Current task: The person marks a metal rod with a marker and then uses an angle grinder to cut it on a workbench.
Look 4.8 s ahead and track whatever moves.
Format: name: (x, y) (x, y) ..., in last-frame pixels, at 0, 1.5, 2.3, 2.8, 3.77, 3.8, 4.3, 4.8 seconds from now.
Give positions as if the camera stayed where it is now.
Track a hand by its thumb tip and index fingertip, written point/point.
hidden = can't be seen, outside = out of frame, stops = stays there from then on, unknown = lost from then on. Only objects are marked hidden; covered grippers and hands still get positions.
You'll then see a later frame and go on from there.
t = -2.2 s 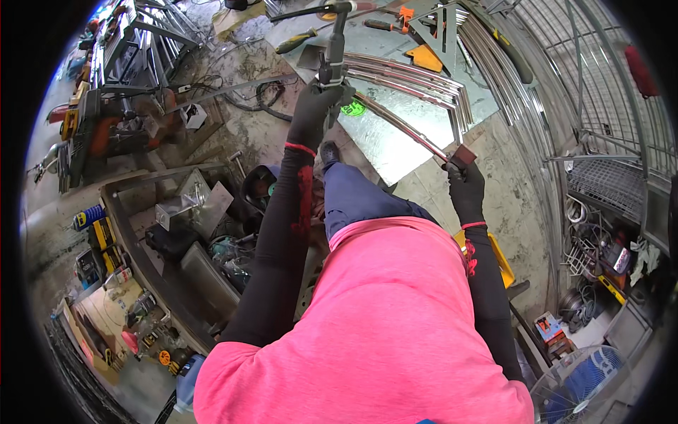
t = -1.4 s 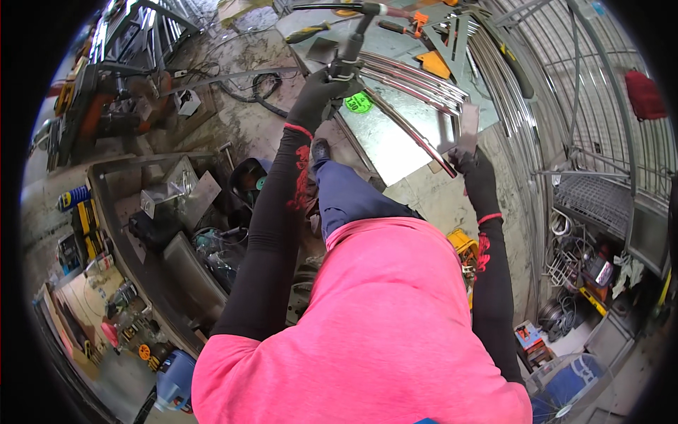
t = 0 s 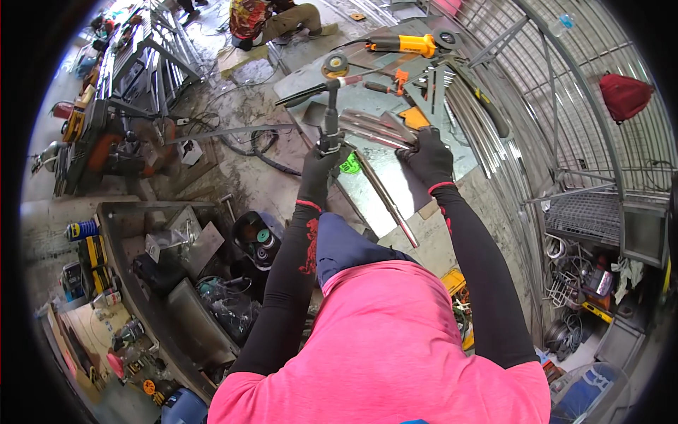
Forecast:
black TIG welding torch: (332, 119) (310, 133) (305, 138) (313, 137) (319, 138) (319, 138) (326, 138) (326, 136)
flat metal try square: (400, 129) (410, 106) (504, 199) (474, 148) (423, 172) (424, 171) (433, 146) (442, 139)
left hand: (340, 149)/(343, 138) (317, 163)/(323, 150) (321, 164)/(317, 156) (327, 164)/(323, 155) (328, 166)/(326, 155) (329, 166)/(326, 155) stops
right hand: (402, 151)/(419, 138) (392, 133)/(395, 134) (507, 205)/(488, 192) (476, 169)/(461, 157) (401, 190)/(401, 179) (403, 186)/(401, 176) (408, 168)/(408, 157) (413, 154)/(420, 148)

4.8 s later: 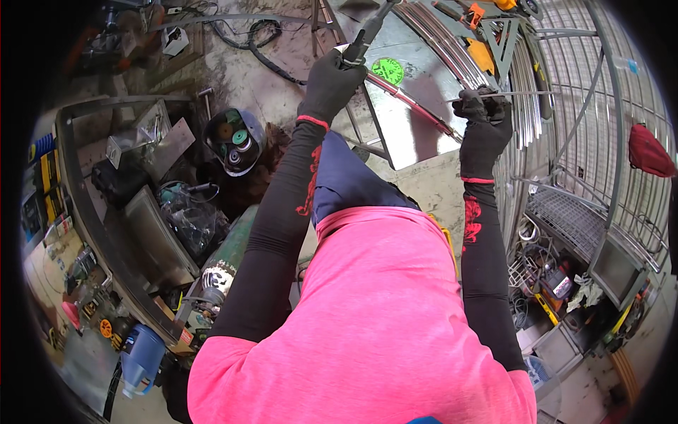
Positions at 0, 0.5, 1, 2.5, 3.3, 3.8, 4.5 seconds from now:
flat metal try square: (509, 94) (417, 94) (456, 135) (483, 112) (476, 108) stops
right hand: (470, 94)/(478, 90) (413, 131)/(426, 127) (419, 135)/(422, 126) (440, 102)/(441, 87) (431, 105)/(434, 93) stops

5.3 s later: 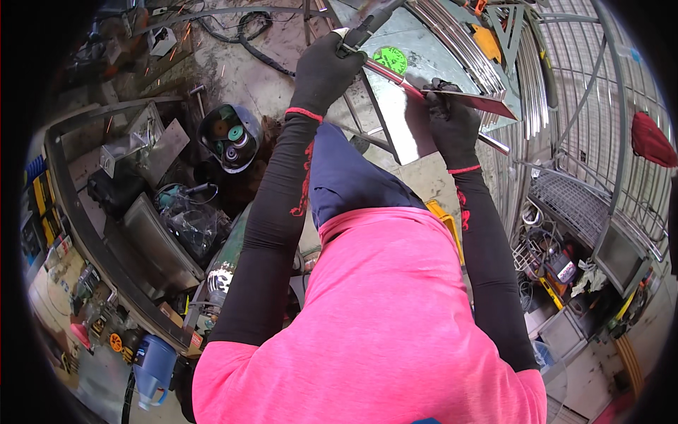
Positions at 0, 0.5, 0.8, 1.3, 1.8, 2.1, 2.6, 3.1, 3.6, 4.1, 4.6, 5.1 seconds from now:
black TIG welding torch: (371, 23) (370, 24) (371, 25) (372, 22) (307, 15) (313, 18) (350, 48) (366, 68) (365, 68) (367, 69) stops
left hand: (363, 54)/(353, 40) (364, 53)/(353, 39) (364, 55)/(355, 40) (361, 53)/(353, 40) (309, 41)/(315, 42) (304, 48)/(302, 30) (320, 66)/(320, 53) (339, 82)/(336, 72) (340, 78)/(335, 68) (342, 80)/(339, 68) (348, 83)/(342, 67) (348, 85)/(341, 64)

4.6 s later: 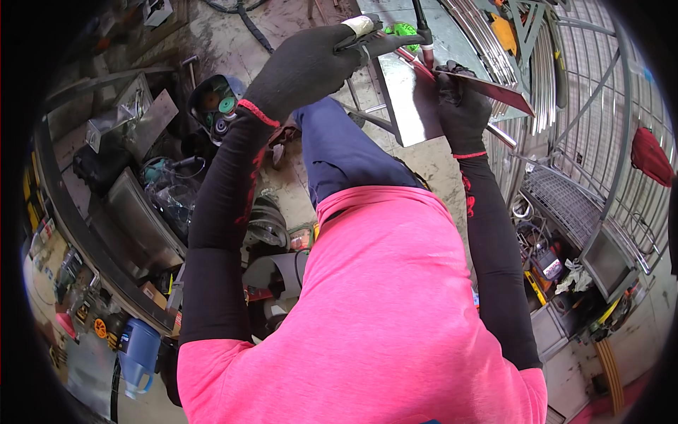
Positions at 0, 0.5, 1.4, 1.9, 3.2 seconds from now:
black TIG welding torch: (383, 45) (382, 46) (385, 47) (384, 51) (357, 28)

